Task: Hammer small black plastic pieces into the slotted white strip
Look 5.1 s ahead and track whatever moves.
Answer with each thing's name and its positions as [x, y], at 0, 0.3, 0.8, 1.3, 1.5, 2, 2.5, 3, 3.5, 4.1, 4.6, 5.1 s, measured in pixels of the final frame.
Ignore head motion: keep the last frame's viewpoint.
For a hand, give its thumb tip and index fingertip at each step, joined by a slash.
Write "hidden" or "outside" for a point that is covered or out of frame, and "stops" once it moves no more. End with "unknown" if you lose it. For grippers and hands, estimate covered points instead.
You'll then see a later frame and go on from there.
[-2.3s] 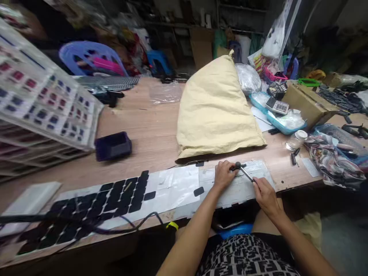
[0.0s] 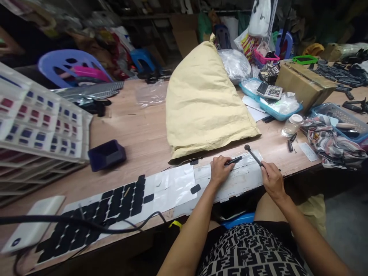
small metal hammer: [255, 158] [246, 166] [248, 160] [261, 152] [261, 151] [261, 152] [261, 152] [255, 155] [248, 161] [262, 149] stops
small black plastic piece: [233, 161] [233, 161] [234, 160] [246, 205] [235, 206] hidden hidden hidden hidden hidden hidden hidden
small black plastic piece: hidden hidden hidden hidden hidden hidden hidden [234, 160] [234, 159] [234, 159] [238, 215] hidden
left hand: [232, 164]/[232, 161] [233, 163]/[232, 161] [233, 163]/[233, 160] [238, 208]/[241, 200] [230, 213]/[232, 206] [240, 152]/[241, 150] [244, 144]/[242, 144] [235, 161]/[234, 159] [235, 160]/[235, 157] [234, 164]/[235, 160] [233, 217]/[232, 205] [223, 139]/[223, 133]
right hand: [263, 167]/[260, 161] [255, 174]/[250, 168] [257, 167]/[254, 163] [268, 160]/[268, 155] [268, 159]/[268, 155] [268, 160]/[268, 155] [268, 160]/[267, 156] [264, 164]/[261, 157] [256, 170]/[252, 164] [269, 158]/[269, 154] stops

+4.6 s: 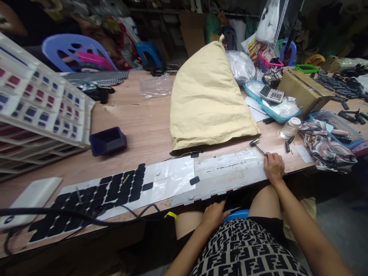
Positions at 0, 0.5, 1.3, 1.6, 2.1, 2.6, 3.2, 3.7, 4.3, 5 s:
small metal hammer: [260, 150] [260, 150] [259, 151] [246, 158] [239, 162] [263, 148] [263, 149] [262, 151] [259, 152] [242, 163]
left hand: [228, 211]/[228, 201] [225, 136]/[224, 130] [230, 159]/[229, 157] [230, 158]/[230, 156] [230, 158]/[230, 155] [231, 165]/[231, 161] [237, 202]/[238, 200] [234, 136]/[230, 136] [232, 161]/[233, 157] [233, 160]/[233, 157]
right hand: [266, 157]/[267, 154] [266, 158]/[266, 154] [266, 159]/[265, 155] [254, 166]/[251, 161] [247, 169]/[244, 165] [268, 156]/[269, 153] [267, 157]/[268, 153] [267, 158]/[267, 155] [265, 159]/[264, 156] [249, 170]/[245, 166]

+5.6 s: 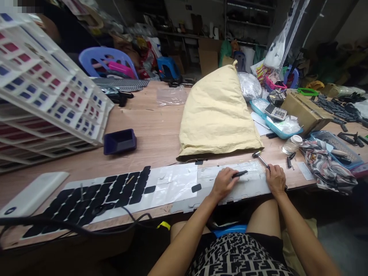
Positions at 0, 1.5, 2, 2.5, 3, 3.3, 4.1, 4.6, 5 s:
small metal hammer: [263, 161] [261, 163] [261, 163] [262, 163] [252, 171] [251, 173] [265, 163] stops
small black plastic piece: hidden hidden [239, 160] [236, 163] [236, 169] [237, 168] [238, 214] hidden hidden
right hand: [268, 169]/[268, 166] [266, 170]/[266, 167] [267, 171]/[267, 167] [267, 170]/[267, 167] [259, 179]/[255, 177] [257, 182]/[254, 178] [270, 171]/[270, 168] stops

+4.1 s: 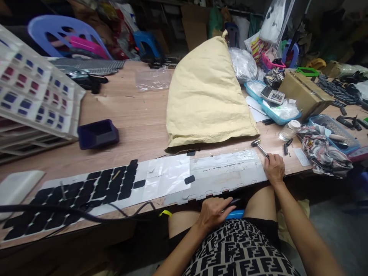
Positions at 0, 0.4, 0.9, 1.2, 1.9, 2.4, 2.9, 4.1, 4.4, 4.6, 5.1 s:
small metal hammer: [263, 150] [263, 151] [263, 151] [262, 151] [252, 156] [242, 160] [259, 152] stops
left hand: [233, 202]/[232, 198] [232, 185]/[232, 185] [231, 132]/[229, 131] [235, 139]/[234, 140] [231, 159]/[231, 156] [232, 158]/[231, 156] [232, 165]/[232, 162] unknown
right hand: [268, 158]/[268, 155] [267, 159]/[268, 156] [267, 159]/[268, 156] [267, 159]/[267, 156] [258, 165]/[255, 159] [249, 169]/[245, 165] [264, 160]/[264, 157] [267, 161]/[267, 158] stops

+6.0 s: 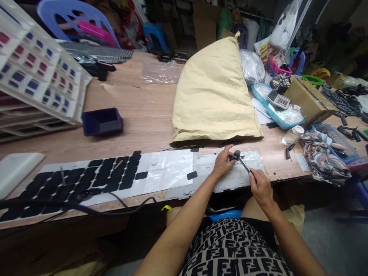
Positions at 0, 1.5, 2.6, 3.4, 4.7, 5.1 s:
small metal hammer: [244, 165] [261, 157] [247, 164] [261, 155] [250, 162] [253, 157]
small black plastic piece: hidden [238, 146] [236, 157] hidden hidden hidden
left hand: [234, 161]/[234, 146] [235, 149]/[235, 146] [236, 159]/[237, 156] [234, 185]/[235, 180] [237, 158]/[236, 156] [237, 158]/[236, 156]
right hand: [251, 174]/[248, 170] [266, 164]/[266, 161] [253, 171]/[250, 168] [266, 162]/[266, 159] [256, 171]/[253, 167] [259, 165]/[257, 161]

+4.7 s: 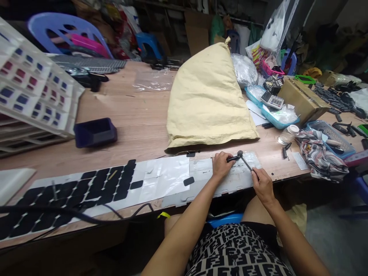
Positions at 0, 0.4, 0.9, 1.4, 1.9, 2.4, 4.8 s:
small metal hammer: [247, 163] [250, 157] [260, 152] [259, 153] [259, 155] [258, 154] [262, 153]
small black plastic piece: [233, 159] [234, 158] [235, 206] hidden hidden hidden hidden
left hand: [234, 160]/[233, 158] [234, 160]/[233, 158] [234, 211]/[234, 205] [234, 169]/[234, 170] [231, 139]/[228, 138] [233, 163]/[232, 159] [241, 139]/[241, 140]
right hand: [253, 171]/[250, 168] [256, 165]/[254, 161] [264, 160]/[265, 158] [264, 161]/[265, 158] [264, 162]/[264, 159] [263, 162]/[262, 160] [267, 161]/[267, 158]

